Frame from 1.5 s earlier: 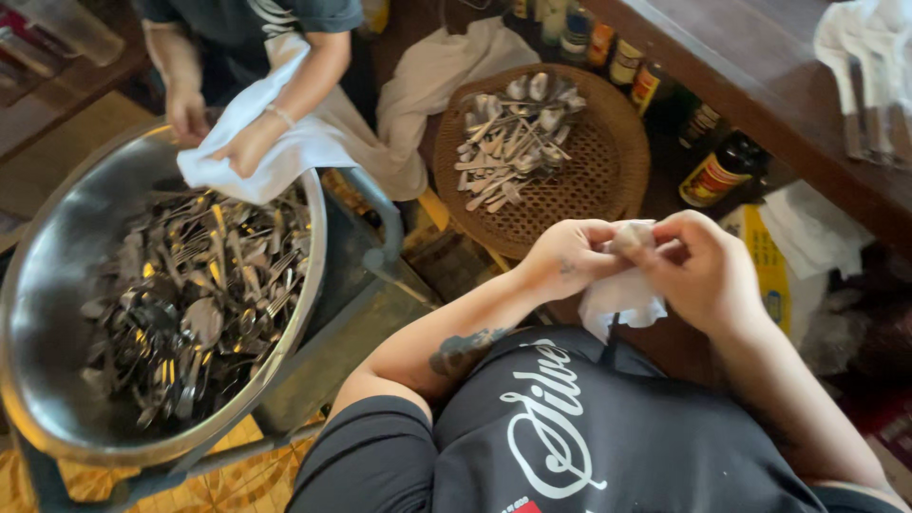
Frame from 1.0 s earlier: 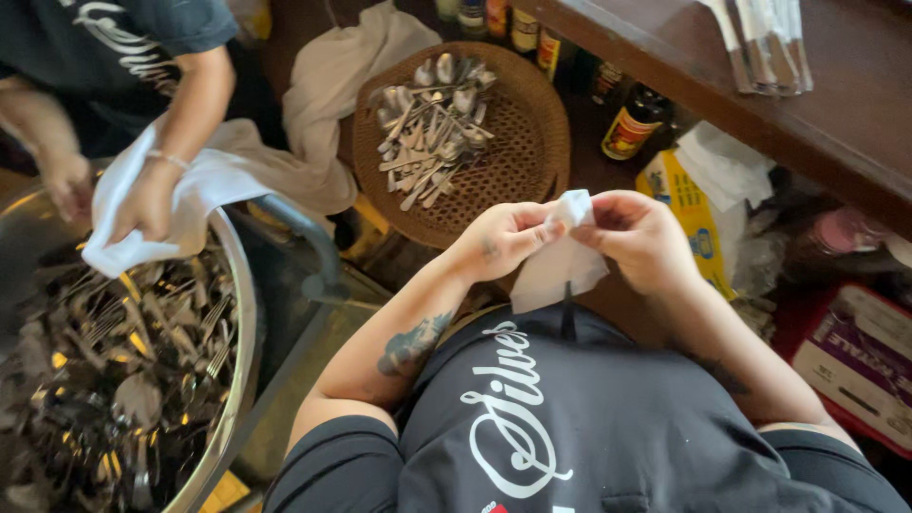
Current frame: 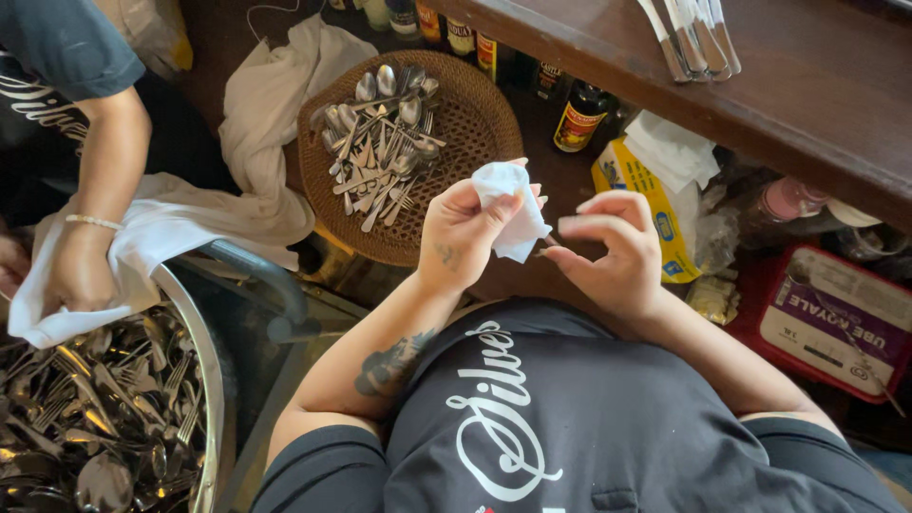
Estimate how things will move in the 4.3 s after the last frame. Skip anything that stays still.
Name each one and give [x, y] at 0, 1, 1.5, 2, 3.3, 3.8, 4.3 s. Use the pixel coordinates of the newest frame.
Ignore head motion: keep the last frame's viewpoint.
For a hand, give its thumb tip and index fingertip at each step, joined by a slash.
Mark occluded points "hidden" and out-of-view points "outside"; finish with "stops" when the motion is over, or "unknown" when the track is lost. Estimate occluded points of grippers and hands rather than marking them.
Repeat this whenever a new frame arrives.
metal spoon and fork set: [533, 228] [544, 186] [542, 203] [545, 217] [533, 199] stops
white paper napkin: [510, 208] [518, 178] [516, 191] [522, 186] [496, 162] [499, 152] [504, 161]
left hand: [512, 197]/[523, 172] [517, 164]/[528, 146] [520, 185]/[533, 160] [530, 205]/[546, 185] [525, 187]/[535, 185] [530, 186]/[540, 188] [536, 206]/[544, 201]
right hand: [549, 250]/[566, 224] [574, 212]/[570, 241] [565, 224]/[561, 239] [583, 234]/[585, 268] [580, 218]/[581, 248] [560, 237]/[560, 250] [581, 231]/[581, 255]

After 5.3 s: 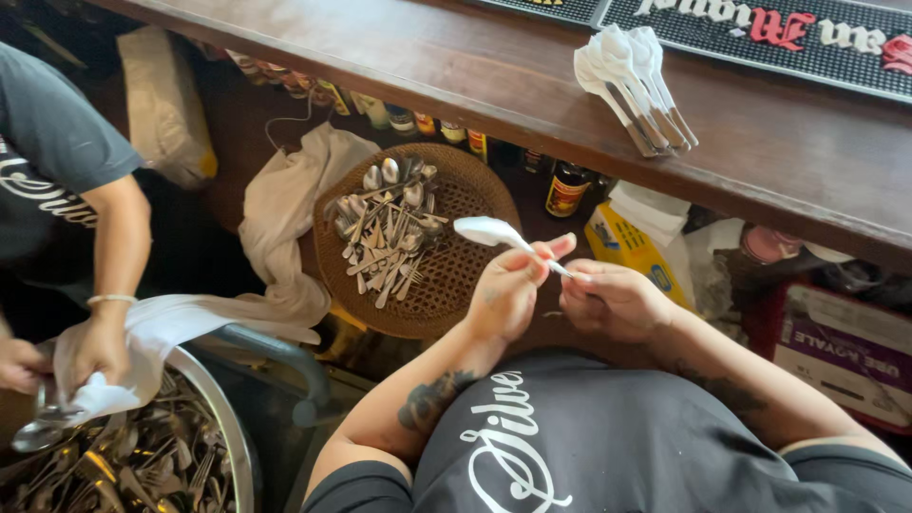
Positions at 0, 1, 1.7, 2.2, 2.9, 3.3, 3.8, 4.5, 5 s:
metal spoon and fork set: [533, 252] [527, 225] [701, 100] [711, 84] [731, 89] [717, 98] [716, 103] [713, 111] [713, 111]
white paper napkin: [493, 232] [507, 199] [688, 62] [690, 53] [694, 55] [695, 82] [695, 78] [695, 70] [695, 70]
left hand: [543, 262]/[550, 265] [551, 247]/[561, 240] [485, 294]/[491, 300] [485, 289]/[493, 284] outside/[663, 498] outside outside outside [610, 489]/outside
right hand: [581, 272]/[585, 294] [551, 258]/[554, 255] [713, 149]/[721, 148] [711, 118]/[726, 114] [709, 115]/[723, 109] [706, 119]/[718, 111] unknown

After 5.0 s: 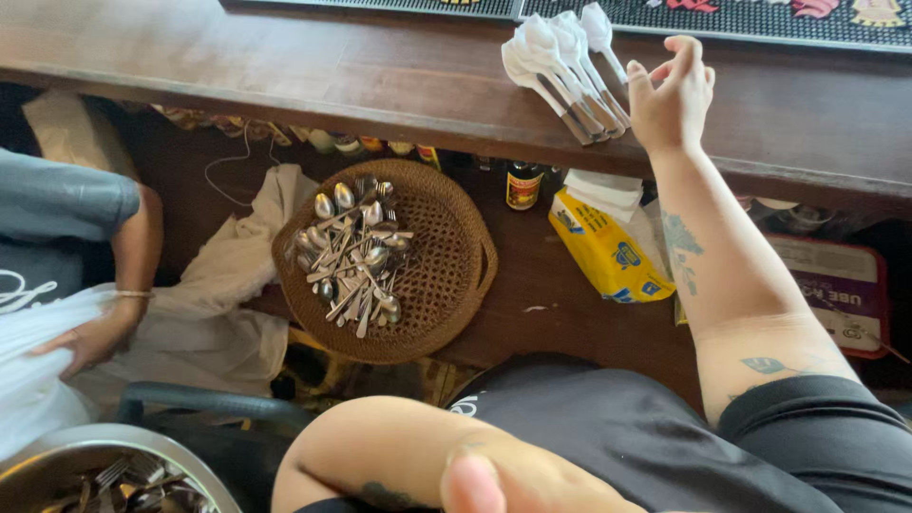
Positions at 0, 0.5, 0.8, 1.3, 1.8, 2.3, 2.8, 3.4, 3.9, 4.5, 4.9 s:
white paper napkin: hidden hidden hidden hidden hidden hidden [610, 218] [502, 261] [525, 296] [509, 283] [510, 291]
left hand: [513, 474]/outside [514, 434]/[613, 407] [570, 383]/[600, 372] [533, 361]/[556, 361] [463, 395]/[477, 374] [410, 444]/[403, 438] [464, 362]/[463, 338] [488, 273]/[483, 229] [499, 282]/[490, 242] [506, 288]/[493, 248] [502, 287]/[501, 254]
right hand: [638, 72]/[671, 42] [629, 71]/[662, 45] [628, 69]/[660, 45] [628, 84]/[645, 62] [589, 237]/[589, 230] [614, 227]/[637, 197] [569, 269]/[583, 233] [530, 276]/[530, 240] [528, 273]/[528, 262] [513, 299]/[525, 280] [512, 302]/[527, 294]

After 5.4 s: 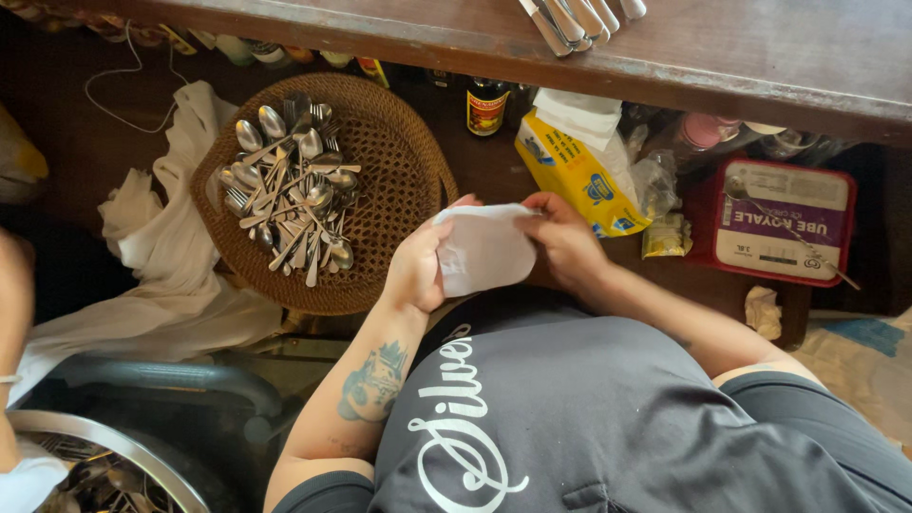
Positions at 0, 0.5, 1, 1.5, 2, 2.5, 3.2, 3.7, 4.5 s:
white paper napkin: [484, 247] [455, 233] [469, 260] [450, 260] [456, 257] [457, 257] [460, 259] [454, 267] [453, 248]
left hand: [449, 223]/[471, 202] [413, 222]/[427, 191] [448, 239]/[477, 228] [411, 238]/[429, 230] [414, 241]/[431, 233] stops
right hand: [522, 220]/[521, 207] [590, 114]/[592, 98] [590, 108]/[587, 97] [594, 91]/[600, 74] [589, 111]/[590, 95] [589, 108]/[588, 93] [592, 108]/[589, 92] [589, 106]/[589, 95] [596, 88]/[606, 78]

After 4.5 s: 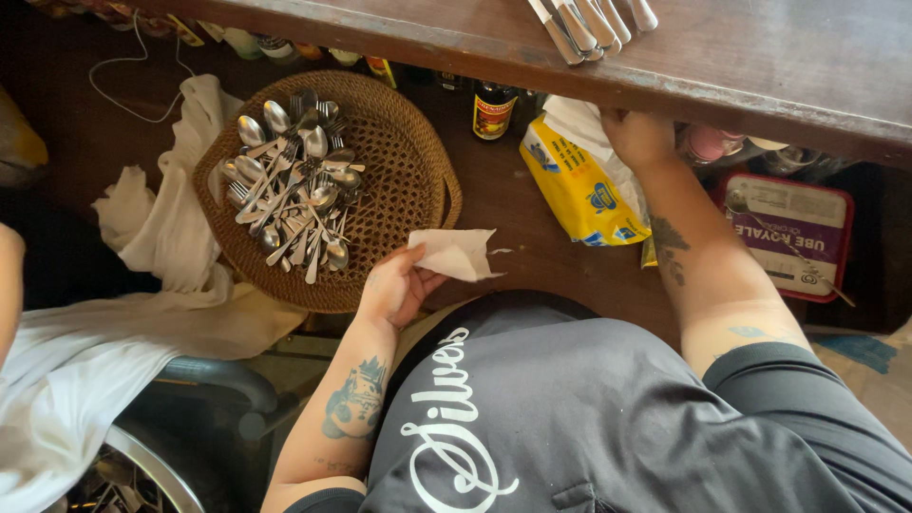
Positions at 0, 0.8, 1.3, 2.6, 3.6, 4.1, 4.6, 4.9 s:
white paper napkin: [455, 252] [453, 262] [462, 265] [488, 230] [486, 225] [490, 226] [483, 221] [446, 212]
white paper napkins: hidden hidden [570, 120] [518, 232] [522, 245] [525, 247] [517, 246] [558, 208]
left hand: [418, 249]/[436, 239] [407, 235]/[432, 221] [423, 244]/[446, 237] [474, 208]/[505, 198] [493, 259]/[492, 183] [497, 242]/[498, 188] [494, 234]/[493, 185] [437, 214]/[430, 172]
right hand: [601, 101]/[611, 92] [596, 117]/[602, 105] [591, 125]/[602, 111] [518, 234]/[514, 205] [526, 234]/[520, 205] [533, 234]/[519, 205] [531, 235]/[530, 207] [571, 195]/[560, 169]

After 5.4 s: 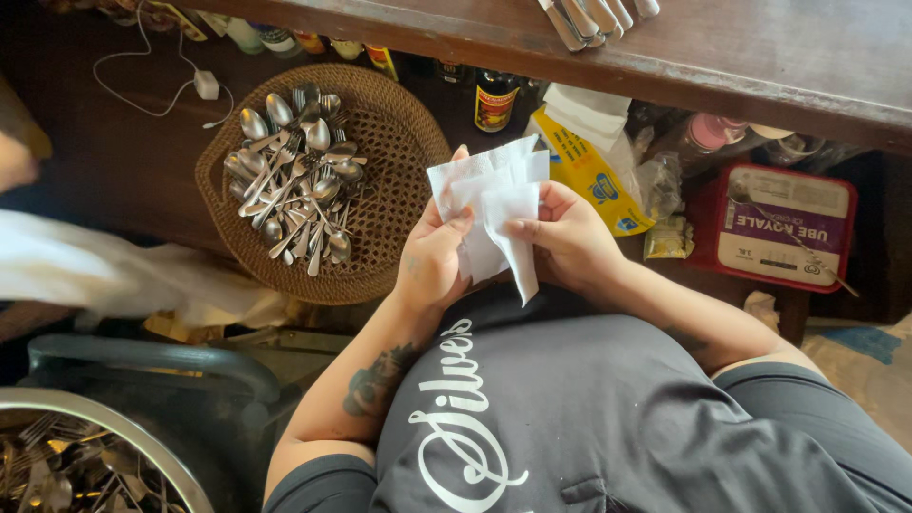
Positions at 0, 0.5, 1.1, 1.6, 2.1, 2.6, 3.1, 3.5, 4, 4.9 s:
white paper napkin: [470, 200] [477, 199] [462, 238] [406, 312] [368, 313] [364, 316] [366, 303] [348, 247] [445, 220] [410, 173]
white paper napkins: [510, 232] [507, 224] [488, 236] [417, 310] [381, 313] [373, 315] [377, 303] [371, 259] [469, 228] [434, 195]
metal spoon: hidden hidden hidden hidden [357, 134] [378, 159] [401, 153] [526, 172] [572, 207] [517, 249]
metal fork: hidden hidden hidden hidden hidden [326, 153] [356, 140] [525, 166] [573, 207] [515, 232]
left hand: [468, 211]/[463, 157] [486, 217]/[467, 159] [442, 257]/[426, 196] [386, 348]/[386, 294] [351, 335]/[351, 302] [337, 347]/[339, 296] [341, 335]/[339, 289] [326, 257]/[324, 218] [421, 211]/[433, 188] [392, 165]/[397, 144]
right hand: [515, 223]/[513, 202] [523, 218]/[523, 197] [514, 182]/[507, 181] [335, 201]/[356, 203] [390, 96]/[392, 92] [331, 133]/[338, 137] [375, 108]/[387, 110] [531, 145]/[534, 143] [590, 137]/[583, 133] [521, 231]/[496, 224]

